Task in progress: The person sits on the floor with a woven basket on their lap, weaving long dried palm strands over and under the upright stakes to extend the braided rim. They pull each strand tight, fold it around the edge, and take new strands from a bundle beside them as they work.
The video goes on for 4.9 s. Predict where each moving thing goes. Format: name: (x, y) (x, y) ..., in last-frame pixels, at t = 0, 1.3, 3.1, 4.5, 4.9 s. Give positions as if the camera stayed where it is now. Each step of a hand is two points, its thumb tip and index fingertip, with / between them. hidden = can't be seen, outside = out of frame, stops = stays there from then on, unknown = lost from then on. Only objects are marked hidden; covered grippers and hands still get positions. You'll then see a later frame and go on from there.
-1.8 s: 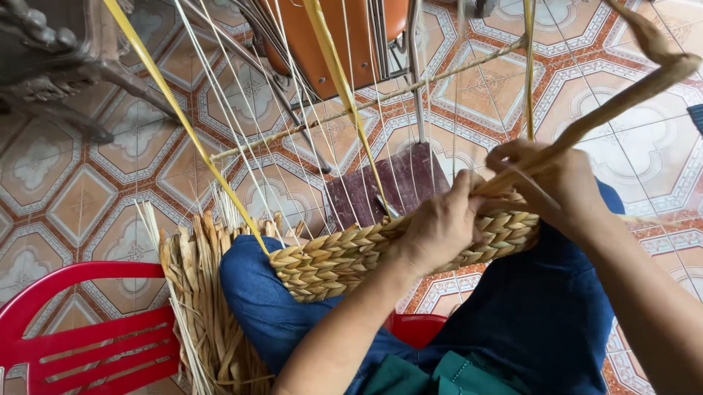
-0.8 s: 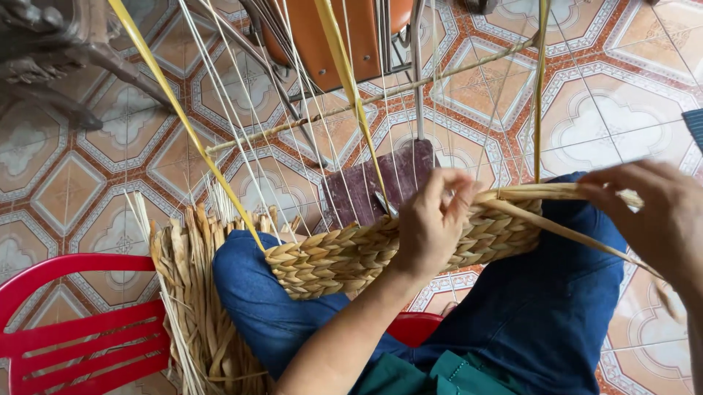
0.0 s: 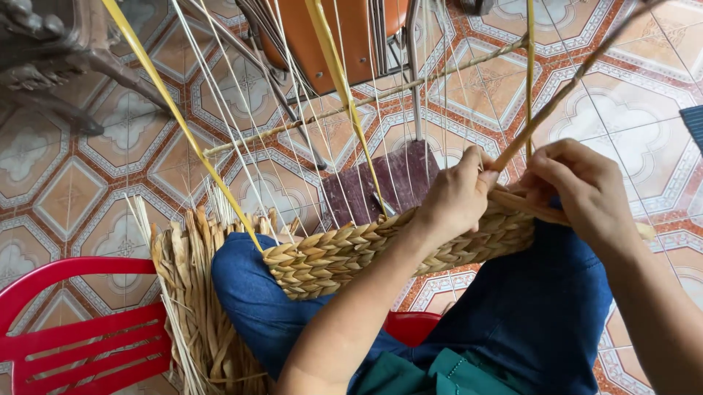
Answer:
dried palm strand with a brown tip: (571, 86) (613, 214) (614, 220) (439, 133) (439, 126)
tan dried palm strand: (566, 217) (571, 172) (619, 128) (485, 227) (453, 168)
left hand: (497, 171)/(493, 170) (541, 199)/(531, 186) (542, 171)/(534, 169) (492, 223)/(489, 207) (512, 183)/(512, 168)
right hand: (535, 163)/(529, 164) (602, 170)/(602, 158) (669, 153)/(654, 147) (532, 191)/(525, 155) (521, 169)/(522, 160)

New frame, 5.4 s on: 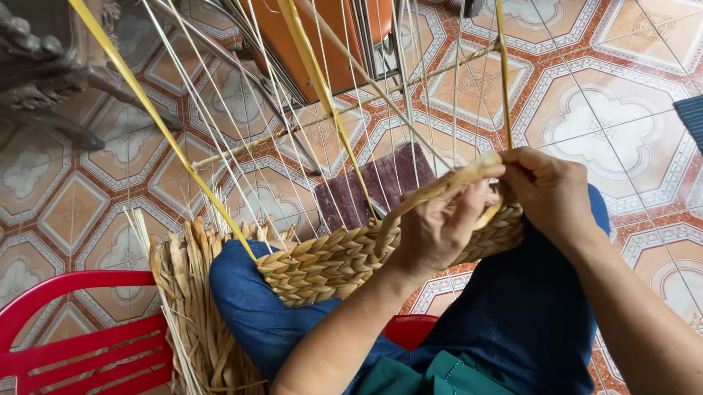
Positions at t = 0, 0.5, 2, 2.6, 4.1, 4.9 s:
woven basket panel on a staked frame: (390, 255) (385, 254) (384, 253) (388, 253) (429, 239) (398, 251)
dried palm strand with a brown tip: (423, 195) (477, 227) hidden (457, 208) (471, 260) (443, 279)
tan dried palm strand: (379, 93) (338, 192) (452, 180) (448, 198) hidden hidden
left hand: (496, 193)/(496, 174) (471, 189)/(457, 137) (471, 196)/(470, 179) (462, 242)/(434, 207) (192, 229)/(181, 229) (421, 217)/(429, 194)
right hand: (502, 168)/(497, 158) (497, 183)/(485, 167) (474, 182)/(467, 172) (477, 175)/(485, 174) (508, 166)/(503, 167) (504, 173)/(503, 165)

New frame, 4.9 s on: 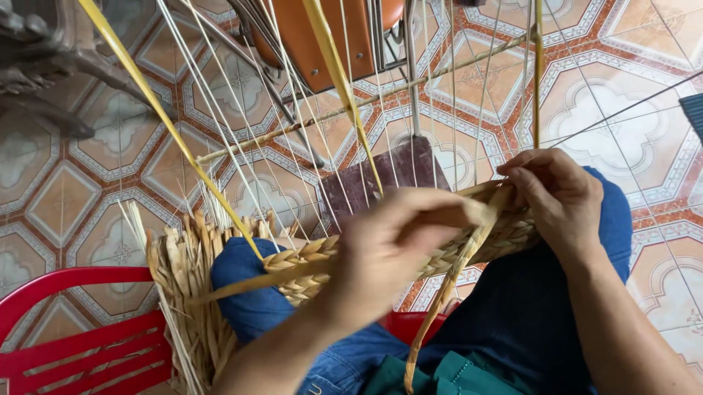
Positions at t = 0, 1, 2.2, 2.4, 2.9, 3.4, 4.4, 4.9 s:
dried palm strand with a brown tip: (450, 280) (428, 301) (453, 171) (403, 162) (489, 226) (367, 141) (341, 173) (336, 199)
long yellowish dried palm strand: (319, 269) (329, 269) (378, 262) (309, 286) (309, 306) (422, 256) (353, 239) (287, 105)
left hand: (434, 220)/(443, 197) (501, 180)/(493, 175) (438, 159)/(437, 165) (502, 203)/(484, 189) (485, 170)/(495, 150) (428, 203)/(415, 193) (452, 166)/(459, 152) (392, 193)/(445, 179)
right hand: (515, 171)/(514, 164) (524, 201)/(525, 192) (481, 185)/(479, 166) (486, 174)/(489, 160) (491, 168)/(483, 164) (477, 171)/(489, 167) (476, 174)/(471, 162) (463, 174)/(462, 164)

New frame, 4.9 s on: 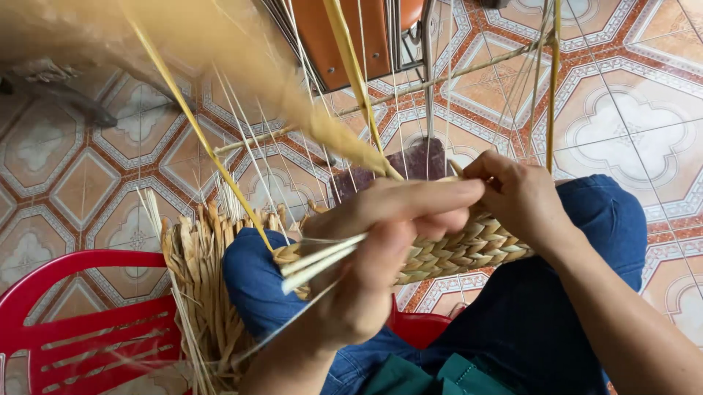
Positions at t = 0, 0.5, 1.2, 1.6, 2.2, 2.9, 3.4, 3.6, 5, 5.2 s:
dried palm strand with a brown tip: (345, 204) (338, 231) (474, 223) (453, 182) (423, 123) (341, 236) (339, 242) (335, 241) (350, 233) (350, 233)
long yellowish dried palm strand: (302, 110) (271, 168) (281, 215) (282, 232) (299, 246) (303, 269) (290, 274) (287, 273) (289, 262) (292, 268)
left hand: (401, 205)/(454, 193) (441, 215)/(424, 205) (444, 275)/(444, 257) (383, 226)/(372, 208) (441, 192)/(445, 181) (406, 226)/(392, 229) (399, 233)/(387, 234) (400, 232)/(387, 232) (426, 252)/(407, 221) (435, 247)/(434, 208)
right hand: (473, 185)/(472, 175) (472, 190)/(473, 177) (482, 175)/(484, 166) (453, 202)/(447, 187) (464, 184)/(463, 175) (448, 192)/(452, 186) outside (437, 15)/outside unknown

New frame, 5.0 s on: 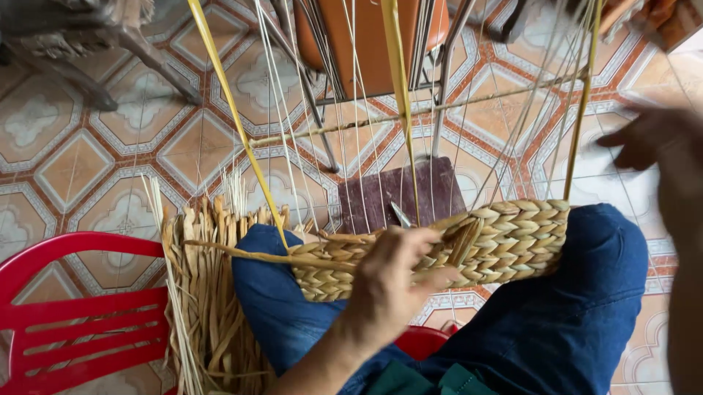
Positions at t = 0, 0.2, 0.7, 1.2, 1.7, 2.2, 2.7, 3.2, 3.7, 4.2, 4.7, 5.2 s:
dried palm strand with a brown tip: (368, 237) (368, 237) (392, 211) (415, 186) (424, 276) (438, 235) (453, 193) (400, 235) (382, 234) (363, 233) (344, 232) (407, 267)
long yellowish dried palm strand: (308, 262) (308, 269) (261, 239) (363, 78) (311, 258) (295, 288) (299, 306) (376, 286) (420, 235) (307, 290) (322, 170) (307, 143)
left hand: (443, 264)/(427, 232) (449, 260)/(453, 222) (444, 239)/(432, 230) (450, 199)/(454, 202) (405, 251)/(387, 243) (424, 246)/(411, 232) (442, 211)/(437, 206) (379, 239)/(369, 239) (400, 252)/(403, 235) (399, 229)/(401, 234) (433, 265)/(421, 237) (402, 214)/(400, 187)

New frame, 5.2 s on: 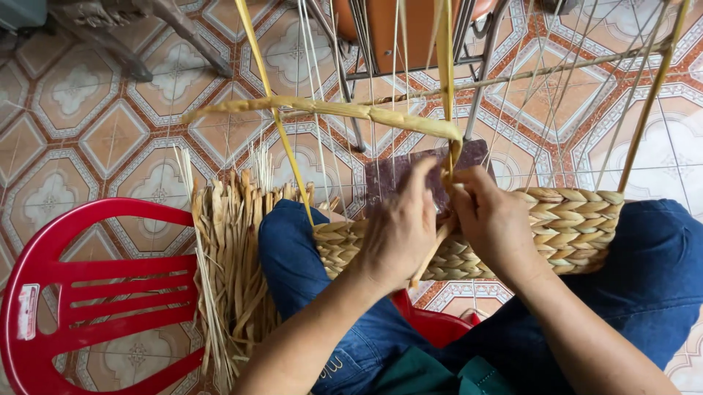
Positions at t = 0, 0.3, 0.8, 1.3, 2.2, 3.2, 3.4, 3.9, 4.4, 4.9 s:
dried palm strand with a brown tip: (434, 247) (432, 251) (435, 244) (425, 238) hidden hidden hidden (393, 219) (397, 219) (401, 218)
long yellowish dried palm strand: (335, 109) (339, 210) (381, 164) (325, 229) (298, 224) (311, 231) (311, 234) (304, 239) (234, 261) (441, 94)
left hand: (433, 190)/(434, 160) (451, 167)/(439, 141) (360, 208)/(369, 204) (296, 221)/(303, 220) (419, 220)/(401, 206) (434, 200)/(433, 178) (428, 216)/(426, 202) (383, 235)/(366, 211) (302, 265)/(296, 241) (403, 166)/(408, 174)
right hand: (456, 190)/(461, 177) (453, 193)/(462, 186) (462, 199)/(463, 181) (542, 253)/(536, 238) (439, 215)/(438, 198) (457, 199)/(453, 194) (448, 198)/(443, 191) (434, 201)/(436, 192) (416, 219)/(413, 202) (439, 193)/(433, 189)

